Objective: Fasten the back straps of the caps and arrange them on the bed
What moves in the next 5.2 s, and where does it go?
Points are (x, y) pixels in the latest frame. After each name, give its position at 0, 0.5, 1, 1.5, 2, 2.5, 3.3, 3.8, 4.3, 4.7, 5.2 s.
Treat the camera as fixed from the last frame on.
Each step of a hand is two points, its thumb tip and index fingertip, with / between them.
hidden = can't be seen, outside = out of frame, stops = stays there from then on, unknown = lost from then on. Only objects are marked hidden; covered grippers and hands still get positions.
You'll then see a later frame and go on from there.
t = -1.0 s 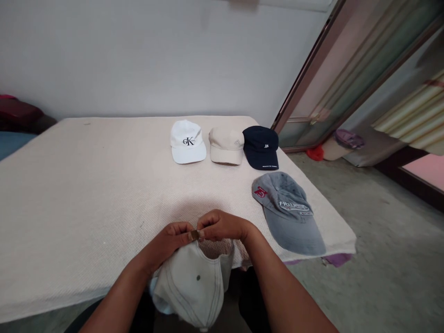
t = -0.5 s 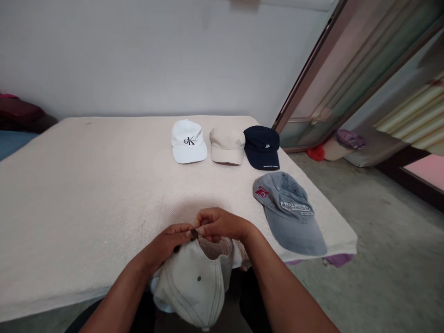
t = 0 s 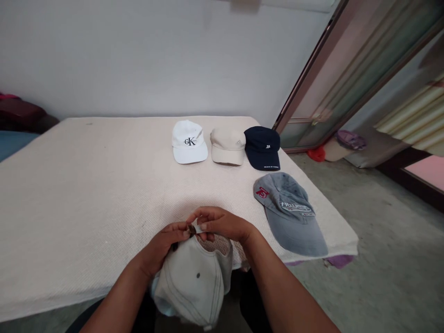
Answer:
white cap with polo logo: (191, 281) (189, 281) (191, 281) (192, 283) (194, 283) (192, 279) (198, 287) (193, 245) (214, 228) (211, 200) (206, 213)
left hand: (193, 233)/(202, 231) (192, 235)/(197, 233) (194, 237)/(195, 236) (191, 234)/(193, 230) (197, 235)/(197, 234) (195, 231)/(198, 234) (196, 244)/(202, 246) (164, 197)/(171, 197) (195, 202)/(199, 200) (191, 185)/(193, 182) (181, 183)/(192, 182)
right hand: (199, 228)/(188, 224) (199, 233)/(193, 227) (198, 231)/(197, 231) (200, 227)/(201, 228) (195, 230)/(199, 232) (195, 228)/(200, 230) (205, 230)/(202, 230) (216, 210)/(208, 205) (231, 186)/(226, 181) (234, 183)/(233, 174) (224, 192)/(219, 186)

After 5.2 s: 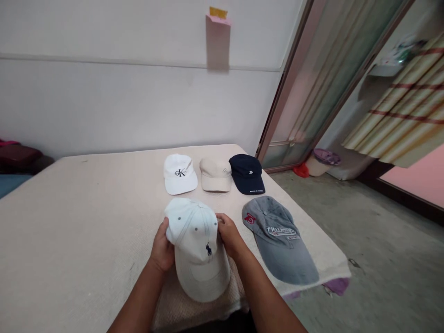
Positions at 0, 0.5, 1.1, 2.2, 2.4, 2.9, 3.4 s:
white cap with polo logo: (196, 247) (197, 244) (207, 244) (208, 242) (206, 242) (200, 242) (200, 242)
left hand: (172, 218)/(183, 215) (172, 221)/(181, 216) (190, 227)/(191, 219) (189, 223)/(192, 226) (187, 221)/(190, 225) (160, 223)/(148, 211) (101, 269)/outside
right hand: (213, 223)/(209, 216) (218, 221)/(216, 212) (223, 225)/(222, 221) (222, 212)/(218, 207) (220, 213)/(216, 210) (221, 207)/(229, 190) (190, 232)/(209, 185)

